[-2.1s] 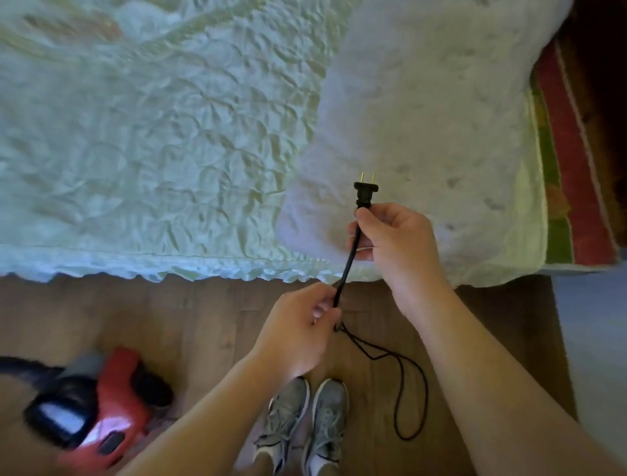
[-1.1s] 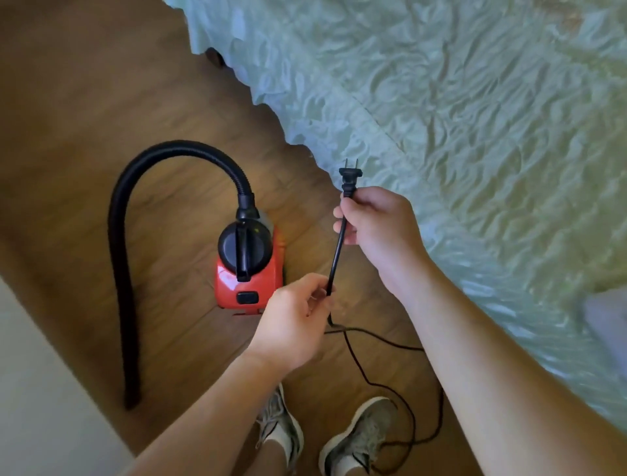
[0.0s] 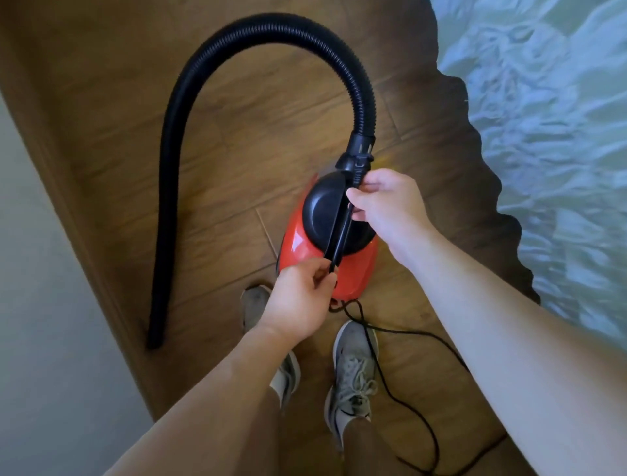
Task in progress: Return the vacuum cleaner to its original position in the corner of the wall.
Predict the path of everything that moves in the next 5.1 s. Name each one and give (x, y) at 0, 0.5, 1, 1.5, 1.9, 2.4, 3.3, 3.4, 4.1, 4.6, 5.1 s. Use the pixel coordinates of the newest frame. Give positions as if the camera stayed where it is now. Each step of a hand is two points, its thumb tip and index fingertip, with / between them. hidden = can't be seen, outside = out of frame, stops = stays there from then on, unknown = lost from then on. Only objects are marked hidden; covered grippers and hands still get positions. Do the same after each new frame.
left hand: (329, 272)/(336, 263) (326, 267)/(332, 273) (317, 254)/(320, 255) (319, 134)/(324, 112) (307, 68)/(330, 12) (262, 75)/(268, 43) (236, 197)/(224, 132) (242, 208)/(227, 137) (274, 242)/(249, 192) (263, 242)/(241, 200) (240, 230)/(232, 207)
right hand: (351, 192)/(350, 181) (347, 196)/(350, 175) (347, 200)/(362, 175) (347, 202)/(341, 199) (347, 203)/(342, 197) (346, 204)/(344, 198) (345, 204)/(336, 198) (345, 204)/(336, 198) (347, 201)/(337, 199) (348, 203)/(335, 209) (336, 207)/(323, 213)

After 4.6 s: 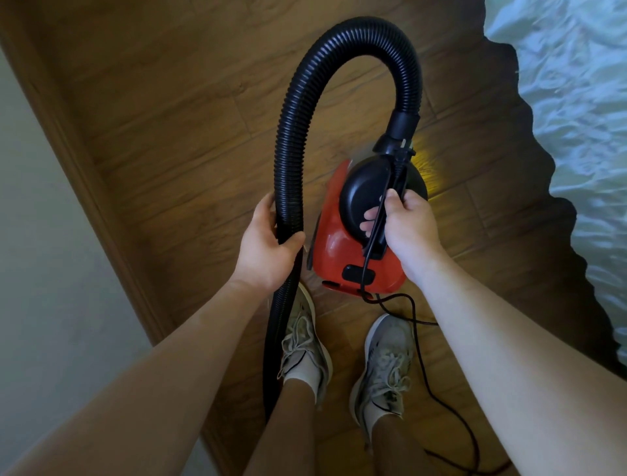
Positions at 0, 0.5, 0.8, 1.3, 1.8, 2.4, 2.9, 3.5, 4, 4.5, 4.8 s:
red and black vacuum cleaner: (367, 220) (356, 220) (348, 209) (310, 100) hidden hidden hidden hidden hidden hidden hidden
left hand: (301, 234)/(276, 189) (279, 222)/(268, 197) (247, 242)/(217, 177) (36, 103)/outside unknown
right hand: (392, 190)/(378, 197) (380, 195)/(365, 201) (372, 175)/(358, 186) outside/(323, 10) unknown

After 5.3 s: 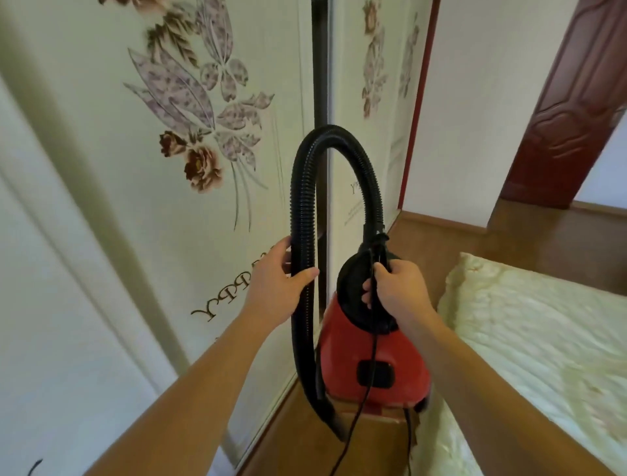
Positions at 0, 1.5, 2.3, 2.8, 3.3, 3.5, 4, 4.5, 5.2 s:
red and black vacuum cleaner: (370, 332) (459, 176) (470, 149) (477, 139) (491, 126) (491, 125) (489, 121) (495, 122) (477, 128)
left hand: (316, 268)/(304, 235) (442, 146)/(443, 129) (457, 127)/(454, 116) (464, 121)/(463, 111) (474, 110)/(472, 103) (475, 110)/(472, 104) (474, 107)/(469, 103) (479, 110)/(476, 104) (460, 120)/(456, 119)
right hand: (378, 263)/(368, 266) (472, 154)/(465, 158) (482, 134)/(477, 136) (487, 126)/(482, 127) (495, 116)/(491, 118) (494, 114)/(490, 116) (488, 113)/(486, 116) (488, 115)/(488, 118) (465, 124)/(467, 126)

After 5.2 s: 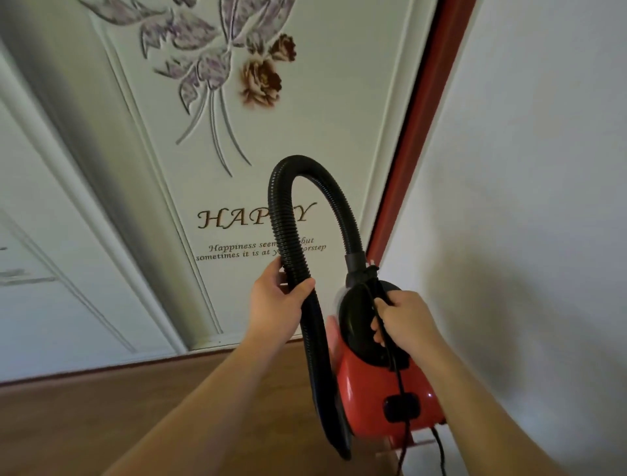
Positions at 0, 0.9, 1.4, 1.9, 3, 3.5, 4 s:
red and black vacuum cleaner: (380, 361) (329, 278) (322, 288) (295, 322) (286, 351) (291, 358) (293, 358)
left hand: (308, 276)/(300, 260) (257, 250)/(251, 246) (259, 284)/(256, 282) (247, 327)/(244, 327) (254, 365)/(252, 365) (261, 374)/(257, 375) (269, 375)/(264, 375)
right hand: (378, 301)/(371, 314) (310, 251)/(312, 260) (300, 274)/(303, 279) (281, 315)/(284, 317) (276, 347)/(278, 350) (287, 355)/(286, 357) (290, 354)/(291, 355)

